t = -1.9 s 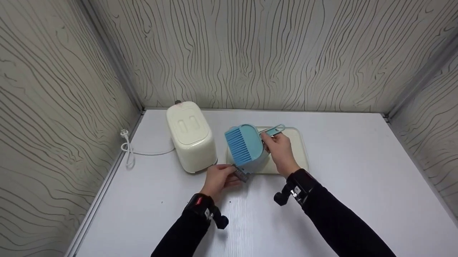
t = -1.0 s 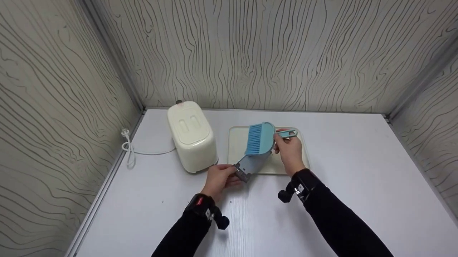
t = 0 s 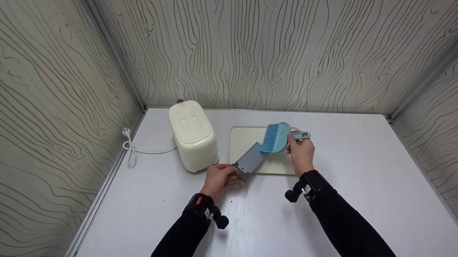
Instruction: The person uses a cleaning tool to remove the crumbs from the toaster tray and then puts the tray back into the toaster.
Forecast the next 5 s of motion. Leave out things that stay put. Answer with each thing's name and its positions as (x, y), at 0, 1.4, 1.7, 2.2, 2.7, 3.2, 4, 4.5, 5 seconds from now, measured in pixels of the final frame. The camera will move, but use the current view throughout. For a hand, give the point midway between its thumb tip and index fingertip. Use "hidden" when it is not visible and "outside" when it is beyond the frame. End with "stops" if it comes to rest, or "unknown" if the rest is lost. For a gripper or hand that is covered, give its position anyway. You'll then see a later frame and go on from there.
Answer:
blue hand brush: (280, 137) (273, 135) (259, 138) (244, 144) (245, 145) (255, 136) (266, 132) (269, 130) (253, 139)
right hand: (295, 139) (292, 135) (277, 133) (261, 135) (261, 138) (270, 134) (280, 132) (286, 130) (270, 134)

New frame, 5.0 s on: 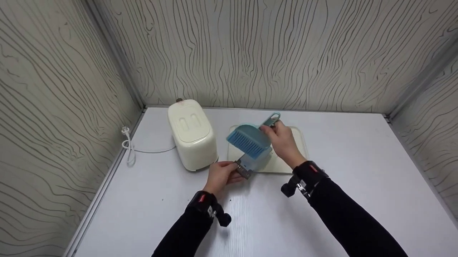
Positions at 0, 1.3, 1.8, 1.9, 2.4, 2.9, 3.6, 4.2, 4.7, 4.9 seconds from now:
blue hand brush: (252, 138) (254, 140) (263, 135) (265, 135) (270, 129) (261, 134) (248, 150) (259, 144) (267, 139) (271, 137)
gray metal crumb tray: (251, 163) (249, 163) (252, 160) (252, 160) (252, 158) (248, 160) (243, 171) (247, 164) (250, 159) (251, 159)
right hand: (269, 133) (269, 136) (278, 133) (279, 134) (284, 132) (280, 134) (263, 142) (273, 139) (281, 138) (285, 138)

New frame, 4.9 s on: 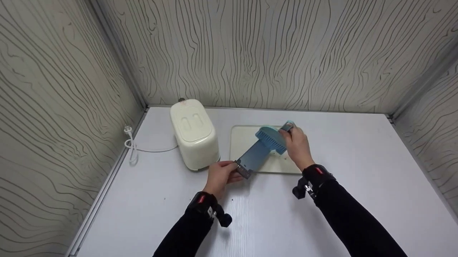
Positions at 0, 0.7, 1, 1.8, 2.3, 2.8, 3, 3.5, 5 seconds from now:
blue hand brush: (273, 137) (280, 130) (278, 125) (274, 132) (278, 136) (284, 134) (285, 132) (274, 128) (242, 144)
gray metal crumb tray: (253, 158) (252, 157) (252, 157) (250, 157) (248, 156) (250, 155) (250, 155) (250, 156) (248, 167)
right hand: (287, 138) (297, 134) (296, 134) (290, 139) (294, 142) (300, 141) (301, 139) (294, 130) (261, 138)

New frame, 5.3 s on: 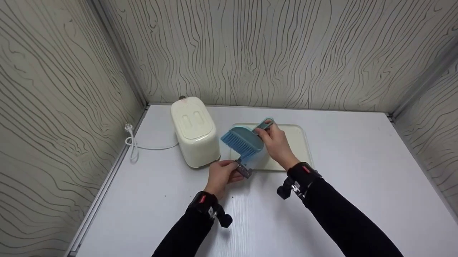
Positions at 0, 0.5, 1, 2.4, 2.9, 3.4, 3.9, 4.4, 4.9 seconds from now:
blue hand brush: (245, 139) (253, 133) (260, 129) (256, 130) (244, 143) (247, 144) (257, 137) (264, 133) (270, 131)
right hand: (264, 135) (269, 133) (275, 131) (276, 131) (264, 138) (266, 137) (272, 135) (279, 135) (284, 134)

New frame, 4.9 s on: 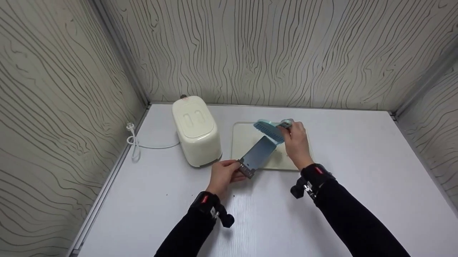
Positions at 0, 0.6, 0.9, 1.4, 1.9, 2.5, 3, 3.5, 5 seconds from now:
blue hand brush: (271, 130) (269, 129) (260, 133) (250, 143) (250, 151) (261, 144) (270, 138) (276, 135) (266, 124)
gray metal crumb tray: (257, 156) (255, 156) (253, 159) (248, 166) (245, 169) (249, 162) (253, 158) (254, 155) (258, 157)
right hand: (286, 133) (287, 131) (280, 133) (268, 141) (267, 145) (277, 140) (285, 138) (292, 137) (282, 131)

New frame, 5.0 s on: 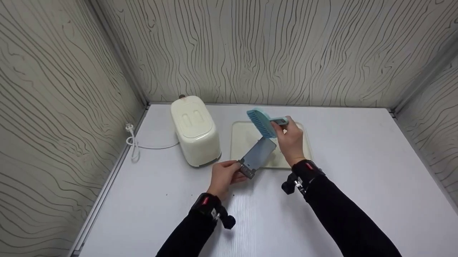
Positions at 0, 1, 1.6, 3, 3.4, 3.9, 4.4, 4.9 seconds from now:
blue hand brush: (264, 123) (272, 134) (273, 138) (286, 138) (287, 134) (283, 132) (278, 133) (282, 127)
gray metal crumb tray: (257, 156) (254, 156) (252, 155) (248, 152) stops
right hand: (280, 129) (286, 138) (285, 142) (297, 141) (301, 138) (299, 137) (293, 136) (302, 128)

